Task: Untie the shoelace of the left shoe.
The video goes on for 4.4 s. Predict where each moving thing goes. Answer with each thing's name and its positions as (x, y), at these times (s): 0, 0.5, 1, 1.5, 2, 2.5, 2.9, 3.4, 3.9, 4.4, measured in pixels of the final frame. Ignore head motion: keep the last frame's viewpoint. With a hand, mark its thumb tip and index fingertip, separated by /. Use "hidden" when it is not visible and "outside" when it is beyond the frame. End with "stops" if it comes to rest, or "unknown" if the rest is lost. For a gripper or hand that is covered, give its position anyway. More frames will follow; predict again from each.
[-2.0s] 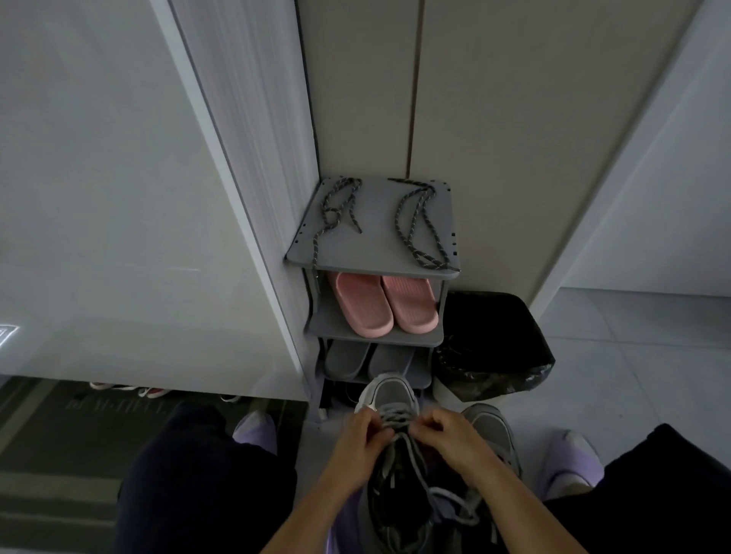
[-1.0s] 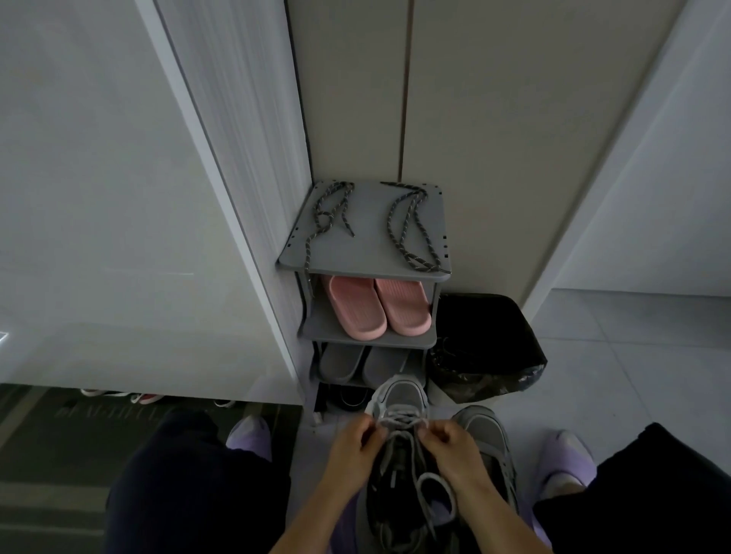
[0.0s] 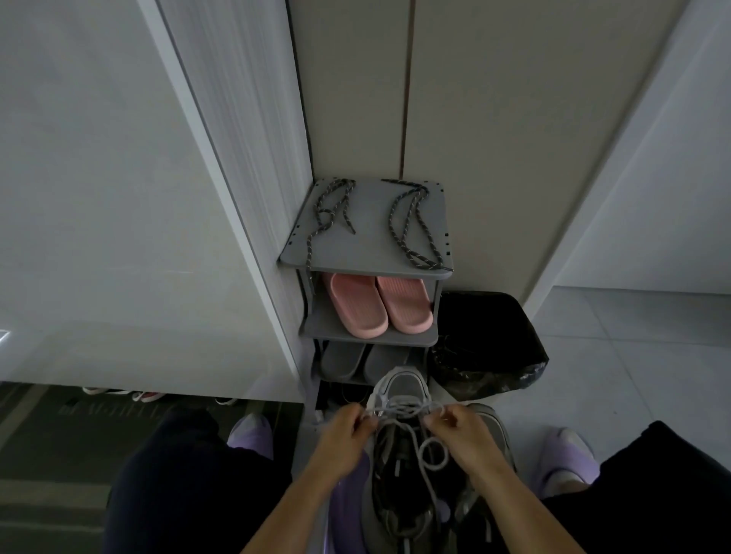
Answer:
white shoelace: (401, 415) (406, 414) (401, 405) (410, 404) (407, 409) (411, 405) (399, 400) (401, 414) (416, 422) (429, 433)
gray sneaker: (401, 463) (402, 459) (403, 458) (403, 460) (408, 458) (403, 457) (386, 446) (395, 459) (403, 464) (396, 471)
left hand: (375, 414)/(362, 428) (377, 399)/(377, 406) (382, 397)/(382, 409) (405, 407)/(399, 417) (360, 381)/(372, 388) (387, 399)/(394, 411) (370, 386)/(386, 402) (371, 400)/(379, 413) (401, 432)/(399, 429) (386, 435)/(386, 424)
right hand: (426, 414)/(430, 421) (435, 416)/(439, 420) (426, 416)/(427, 418) (424, 417)/(425, 420) (445, 412)/(448, 419) (431, 414)/(438, 424) (418, 415)/(423, 419) (422, 418)/(436, 429) (444, 415)/(453, 418) (507, 397)/(498, 410)

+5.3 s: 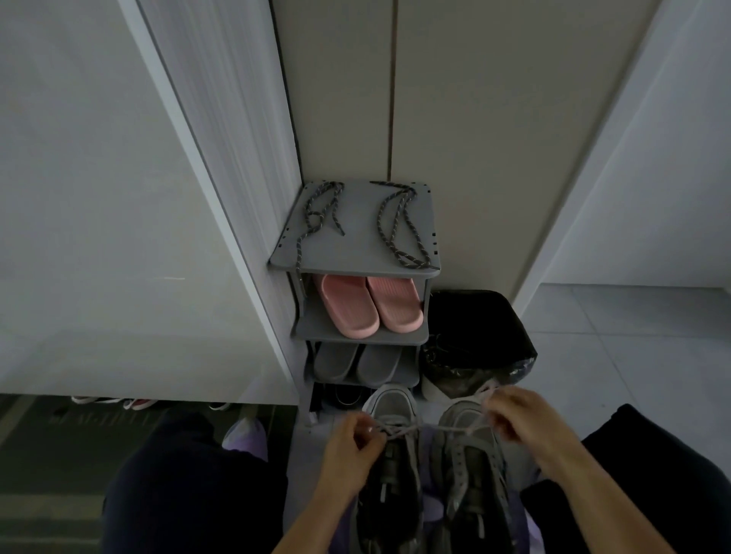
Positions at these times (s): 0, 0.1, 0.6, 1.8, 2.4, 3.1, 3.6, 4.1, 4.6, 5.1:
white shoelace: (428, 428) (438, 428) (392, 431) (390, 426) (393, 420) (392, 416) (391, 412) (393, 408) (398, 407) (397, 414)
gray sneaker: (388, 473) (390, 472) (389, 475) (389, 465) (392, 461) (390, 459) (393, 459) (397, 457) (396, 464) (394, 468)
left hand: (379, 435)/(380, 426) (372, 420)/(379, 404) (376, 424)/(370, 428) (374, 410)/(366, 417) (377, 409)/(368, 422) (355, 401)/(344, 412) (368, 400)/(364, 413) (355, 389)/(356, 403) (383, 406)/(380, 417) (368, 412)/(367, 427)
right hand: (479, 399)/(485, 417) (465, 462)/(482, 483) (413, 432)/(420, 449) (411, 423)/(418, 424) (412, 414)/(421, 423) (428, 407)/(441, 419) (424, 413)/(443, 424) (432, 416)/(447, 428) (420, 404)/(426, 413) (422, 412)/(430, 419)

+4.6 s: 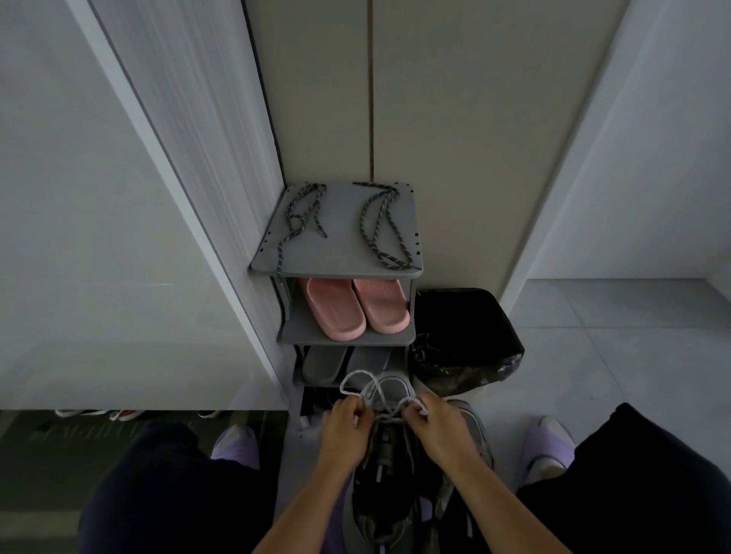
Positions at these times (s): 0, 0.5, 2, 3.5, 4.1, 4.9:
white shoelace: (385, 409) (384, 416) (381, 411) (395, 405) (398, 417) (415, 436)
gray sneaker: (384, 466) (382, 471) (374, 472) (374, 475) (379, 474) (383, 487)
left hand: (370, 409)/(367, 420) (356, 415)/(354, 430) (363, 404)/(371, 409) (365, 443)/(357, 427) (357, 451)/(360, 411) (358, 461)/(362, 439)
right hand: (407, 405)/(412, 414) (408, 412)/(417, 420) (394, 420)/(401, 426) (412, 389)/(412, 397) (409, 409)/(409, 416) (459, 393)/(461, 397)

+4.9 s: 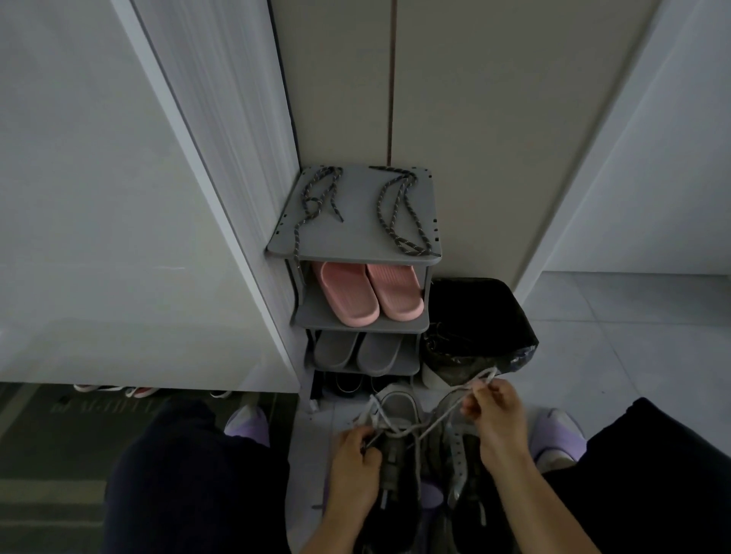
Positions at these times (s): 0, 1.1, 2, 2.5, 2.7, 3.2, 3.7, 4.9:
white shoelace: (428, 423) (397, 428) (393, 429) (391, 430) (406, 407) (394, 397) (426, 393) (453, 394)
left hand: (370, 445)/(374, 424) (362, 413)/(378, 378) (392, 437)/(383, 410) (388, 448)/(392, 420) (384, 445)/(378, 415) (390, 446)/(384, 417) (386, 443)/(378, 415) (383, 425)/(381, 411)
right hand: (474, 382)/(476, 386) (424, 426)/(410, 413) (399, 412)/(404, 416) (381, 409)/(389, 421) (423, 373)/(428, 385) (376, 408)/(384, 387) (460, 349)/(457, 351) (379, 410)/(367, 390)

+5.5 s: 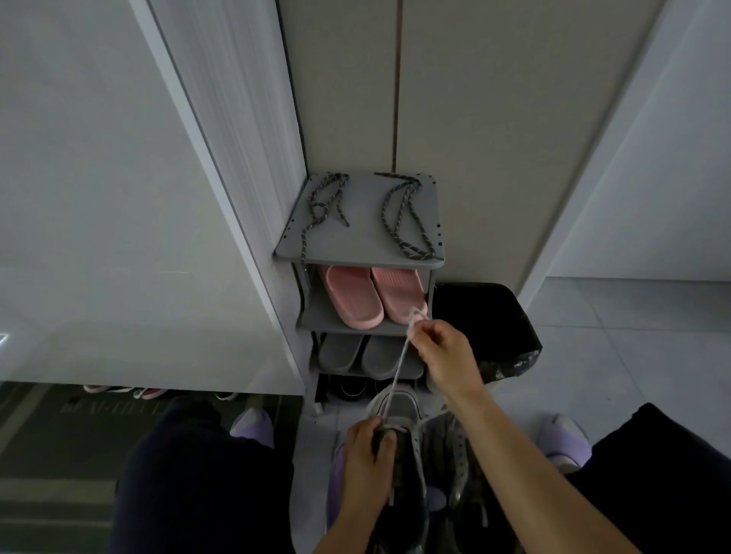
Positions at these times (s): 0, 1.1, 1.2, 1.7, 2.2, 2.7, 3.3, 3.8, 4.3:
white shoelace: (402, 360) (455, 385) (465, 382) (444, 398) (428, 429) (468, 342) (423, 387) (435, 392) (473, 375)
left hand: (388, 429)/(382, 416) (390, 426)/(383, 400) (385, 430)/(382, 405) (386, 431)/(384, 405) (393, 430)/(379, 396) (402, 433)/(367, 396) (414, 413)/(431, 416) (420, 432)/(404, 395) (421, 421)/(390, 368)
right hand: (408, 330)/(407, 339) (478, 356)/(469, 363) (488, 345)/(481, 353) (457, 379)/(460, 394) (440, 412)/(453, 422) (489, 316)/(501, 340) (436, 398)/(443, 404) (414, 397)/(409, 410) (444, 363)/(454, 383)

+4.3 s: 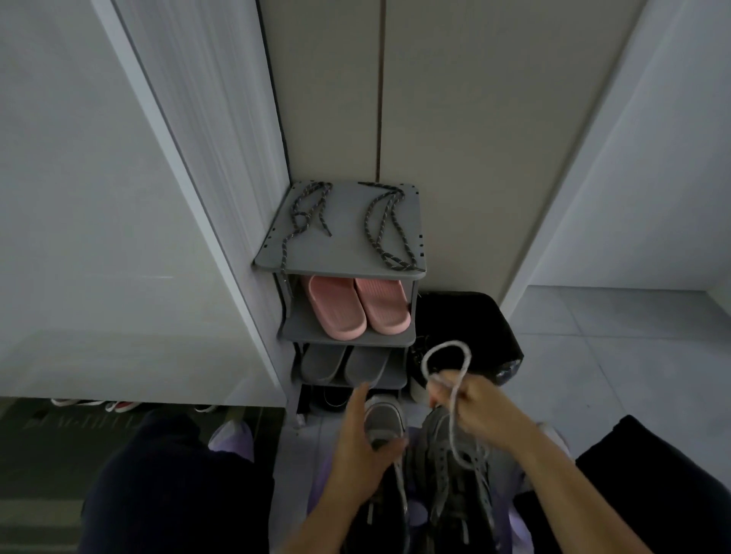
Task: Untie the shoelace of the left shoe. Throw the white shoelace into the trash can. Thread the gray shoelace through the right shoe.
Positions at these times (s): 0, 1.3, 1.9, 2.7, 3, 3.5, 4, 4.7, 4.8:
white shoelace: (455, 386) (506, 219) (475, 272) (428, 353) stops
gray sneaker: (388, 480) (375, 461) (375, 461) (375, 461) (375, 461) (373, 479) (381, 487) stops
gray speckled shoelace: (387, 226) (387, 226) (387, 226) (369, 360) (407, 347) (401, 395) (413, 396) (401, 400) (401, 400)
left hand: (402, 434)/(372, 380) (358, 364)/(366, 373) (345, 342)/(368, 358) (368, 360)/(384, 365) (348, 393)/(360, 401) (375, 438)/(382, 423) (385, 452)/(392, 443) (390, 452)/(398, 442) (388, 453)/(399, 441)
right hand: (425, 376)/(434, 396) (499, 193)/(488, 203) (406, 232)/(415, 236) (414, 401)/(417, 414) (499, 372)/(491, 380) (435, 419)/(435, 424) (414, 420)/(418, 423) (397, 431)/(404, 431) (395, 432)/(406, 437)

